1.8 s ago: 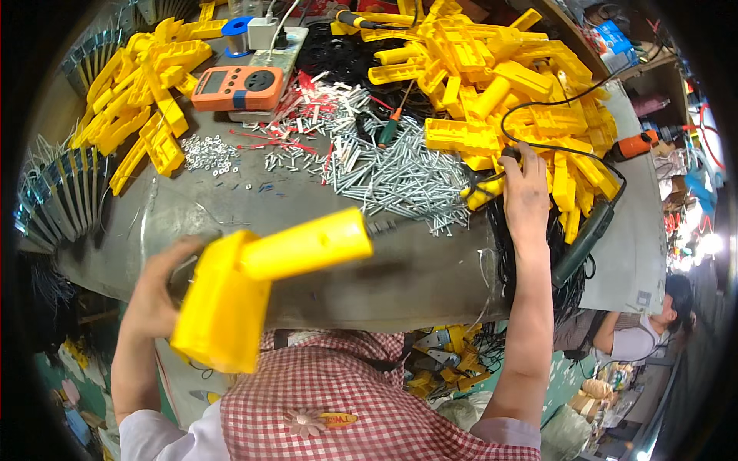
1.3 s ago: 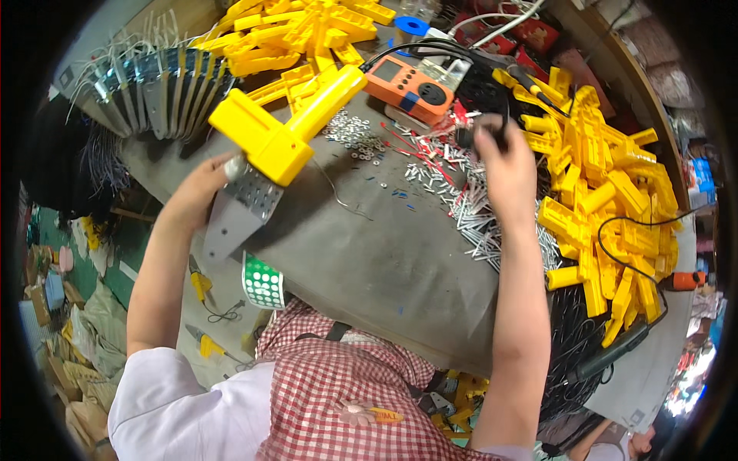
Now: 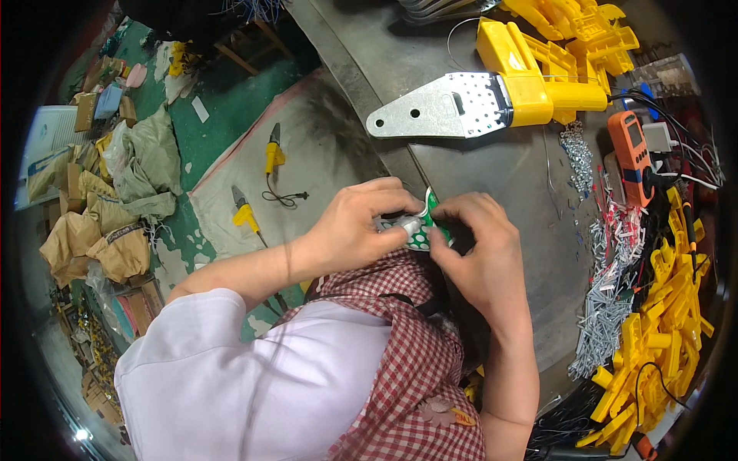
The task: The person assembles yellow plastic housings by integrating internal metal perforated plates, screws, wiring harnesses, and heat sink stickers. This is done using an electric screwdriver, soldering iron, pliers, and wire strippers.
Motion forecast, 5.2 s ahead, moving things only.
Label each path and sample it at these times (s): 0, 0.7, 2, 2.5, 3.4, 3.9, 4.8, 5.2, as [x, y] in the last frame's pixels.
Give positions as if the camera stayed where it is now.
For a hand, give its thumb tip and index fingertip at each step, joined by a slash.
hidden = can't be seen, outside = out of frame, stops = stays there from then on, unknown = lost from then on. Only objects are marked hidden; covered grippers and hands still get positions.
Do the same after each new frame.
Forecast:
assembled yellow welding tool with metal plate and cord: [513, 100] [513, 100] [286, 165] [310, 154] hidden hidden hidden hidden
black gasket ring: hidden hidden hidden [539, 304] [548, 320] [553, 348] hidden hidden
perforated metal heating plate with white wires: hidden hidden hidden hidden [522, 249] [528, 262] [513, 262] [511, 273]
left hand: [404, 229]/[416, 211] [416, 204]/[415, 176] [260, 137]/[271, 120] [308, 47]/[297, 55] [519, 311]/[558, 294] [535, 314]/[552, 319] [493, 320]/[539, 318] [498, 334]/[541, 326]
right hand: [438, 230]/[447, 220] [469, 207]/[476, 195] [617, 282]/[623, 283] [528, 334]/[538, 320] [523, 332]/[568, 314] [530, 349]/[570, 334] [635, 436]/[641, 435] [646, 399]/[652, 395]

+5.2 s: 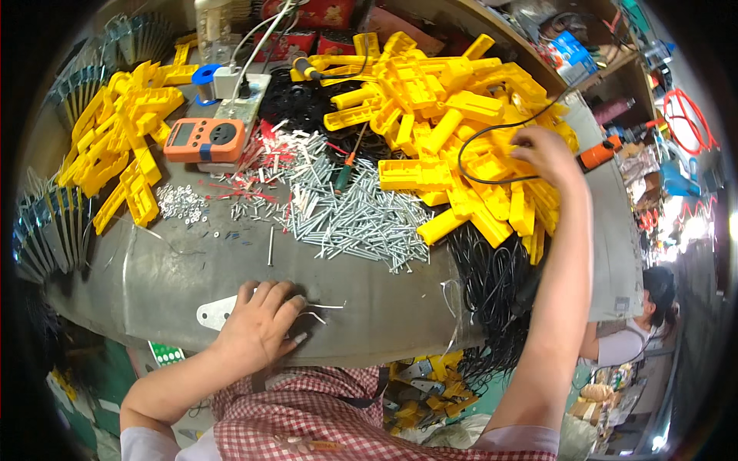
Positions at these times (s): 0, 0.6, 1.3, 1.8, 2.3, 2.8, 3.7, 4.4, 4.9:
perforated metal heating plate with white wires: [228, 315] [247, 319] [247, 319] [247, 319] [247, 319] [247, 319] [247, 319] [247, 315] [233, 314]
yellow T-shaped housing half: hidden [186, 207] [183, 235] [214, 245] [235, 250] [241, 262] [269, 246] [332, 295] [304, 304]
long silver screw: [271, 245] [271, 245] [271, 242] [254, 255] [284, 255] [277, 267] hidden hidden hidden
dark green electric screwdriver: [542, 263] [542, 263] [542, 263] [542, 263] [542, 263] [542, 263] [542, 263] [542, 263] [560, 247]
left hand: [294, 342]/[300, 301] [194, 256]/[174, 213] [171, 262]/[182, 233] [217, 280]/[208, 234] [238, 280]/[217, 232] [255, 285]/[234, 249] [275, 293]/[251, 238] [290, 336]/[293, 281] [280, 335]/[278, 284]
right hand: [515, 154]/[516, 143] [405, 249]/[402, 241] [289, 251]/[278, 246] [261, 265]/[259, 251] [295, 250]/[293, 240] [296, 266]/[301, 243] [320, 265]/[297, 238] [375, 307]/[348, 282] [542, 260]/[573, 251]

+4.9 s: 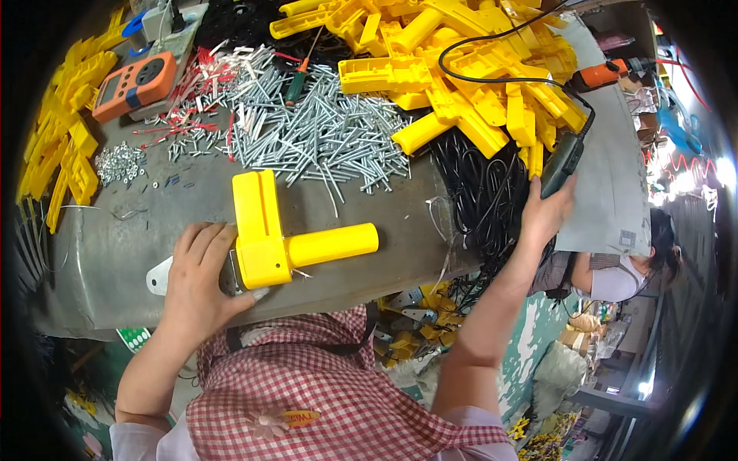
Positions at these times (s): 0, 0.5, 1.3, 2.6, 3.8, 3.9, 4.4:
black gasket ring: [259, 268] [252, 281] [253, 282] [245, 271] stops
perforated metal heating plate with white wires: [190, 277] [202, 283] stops
yellow T-shaped housing half: [268, 248] [282, 261] [280, 265] [271, 253] stops
dark green electric screwdriver: [560, 167] [461, 219] [424, 231] [410, 227] [415, 228] stops
left hand: [248, 290]/[233, 230] [257, 299]/[245, 240] [258, 307]/[245, 242] [170, 207]/[173, 194] [220, 275]/[212, 254] [219, 276]/[213, 256] [221, 277]/[214, 263]
right hand: [539, 180]/[573, 173] [525, 210]/[496, 164] [478, 213]/[460, 188] [456, 208]/[440, 184] [462, 214]/[443, 189] stops

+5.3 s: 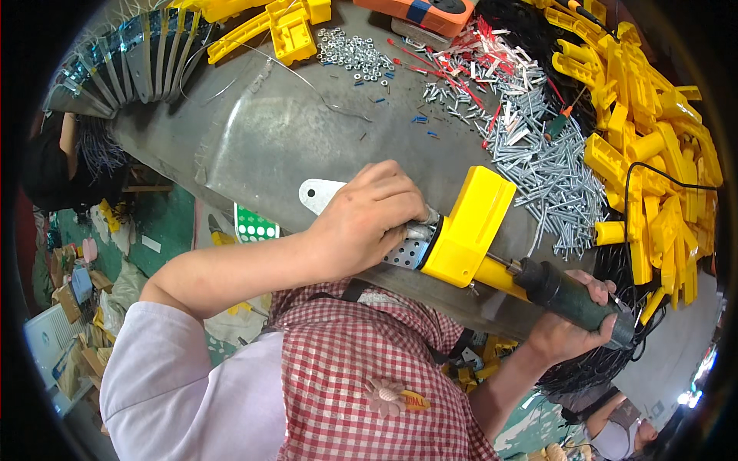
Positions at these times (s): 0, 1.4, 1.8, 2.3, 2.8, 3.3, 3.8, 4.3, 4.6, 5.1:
black gasket ring: [432, 243] [424, 244] [425, 242] [425, 239] [426, 236] [426, 236] [424, 236] [414, 228] hidden hidden
perforated metal heating plate with white wires: [369, 219] [362, 212] [358, 208] [355, 206] [376, 208] [376, 208] [363, 207] [355, 205] [357, 198] [364, 202]
yellow T-shaped housing half: [466, 245] [459, 247] [460, 245] [461, 243] [461, 240] [461, 240] [457, 239] [450, 232] [450, 233] [446, 209]
dark green electric screwdriver: [571, 301] [561, 331] [553, 329] [563, 329] [553, 329] [555, 326] [555, 325] [547, 324] [552, 326] [667, 338]
left hand: [399, 229]/[417, 217] [410, 270]/[452, 190] [405, 268]/[453, 198] [403, 265]/[459, 198] [356, 94]/[352, 71] [365, 179]/[368, 169] [382, 253]/[383, 244] [379, 251]/[391, 239] [381, 252]/[392, 237] [362, 230]/[371, 190]
right hand: [613, 318]/[612, 290] [602, 345]/[607, 308] [598, 343]/[601, 308] [600, 343]/[605, 311] [590, 338]/[593, 302] [590, 339]/[593, 302] [591, 338]/[591, 307] [590, 339]/[589, 310] [588, 342]/[590, 313] [672, 324]/[672, 327]

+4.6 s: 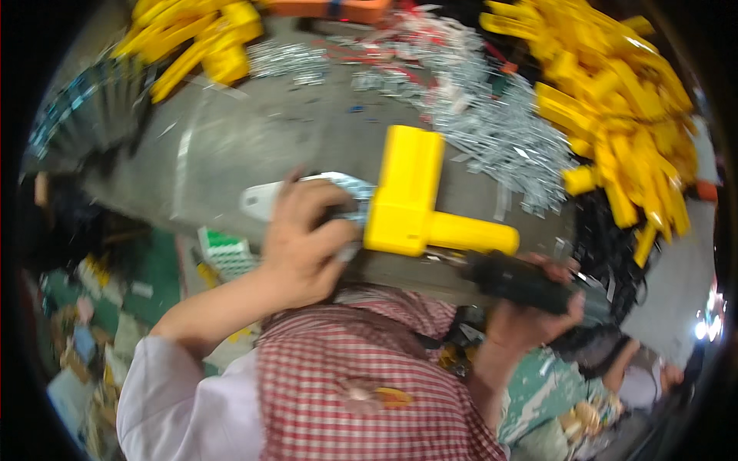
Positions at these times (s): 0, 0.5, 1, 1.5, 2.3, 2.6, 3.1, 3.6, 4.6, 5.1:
perforated metal heating plate with white wires: [311, 202] [326, 208] [280, 218] stops
yellow T-shaped housing half: [406, 214] [392, 191] [369, 242] stops
dark green electric screwdriver: [530, 285] [662, 268] hidden hidden [642, 278] stops
black power cord: hidden hidden [664, 286] [554, 207] [558, 231] [555, 232] [554, 235] [551, 234] [557, 232] [559, 237]
white insulating sleeve: hidden hidden hidden hidden hidden [395, 177] [398, 174] [400, 175] [446, 196] [464, 206]
left hand: [342, 248]/[348, 231] [318, 231]/[316, 190] [380, 205]/[403, 164] [424, 244]/[467, 225] [410, 124]/[414, 107] [408, 189]/[407, 165] [410, 187]/[402, 166] [413, 194]/[411, 172] [432, 95]/[427, 79] [429, 167]/[437, 152]
right hand: [579, 294]/[574, 263] [667, 256]/[668, 259] [679, 278]/[666, 256] [557, 227]/[604, 195] [459, 186]/[455, 177] [452, 196]/[456, 190] [450, 206]/[451, 196] [441, 214]/[451, 196] [485, 169]/[473, 158] [472, 172]/[463, 170]

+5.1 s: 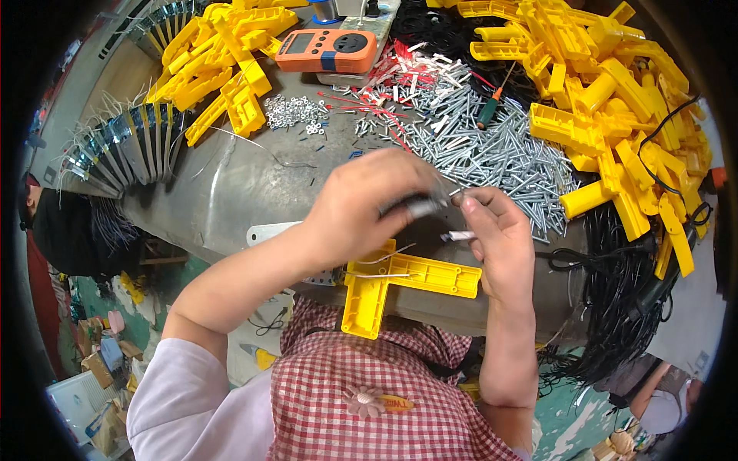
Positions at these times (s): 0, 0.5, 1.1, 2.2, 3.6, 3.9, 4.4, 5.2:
black power cord: [559, 259] [555, 260] [554, 261] [551, 255] [549, 251] [555, 252] [544, 250] [528, 248]
white insulating sleeve: [460, 235] [445, 262] [435, 257] [419, 243] hidden hidden hidden hidden
thin red wire with indicator light: hidden hidden hidden hidden hidden [384, 145] [422, 163] [378, 183]
left hand: [421, 200]/[425, 186] [424, 209]/[425, 191] [412, 227]/[414, 206] [402, 223]/[415, 207] [334, 114]/[338, 99] [354, 159]/[359, 138] [404, 175]/[413, 149] [365, 199]/[359, 176]
right hand: [465, 202]/[458, 201] [454, 232]/[460, 219] [447, 239]/[449, 227] [445, 233]/[445, 216] [431, 225]/[425, 225] [432, 205]/[427, 195] [447, 166]/[445, 165] [392, 248]/[397, 228]

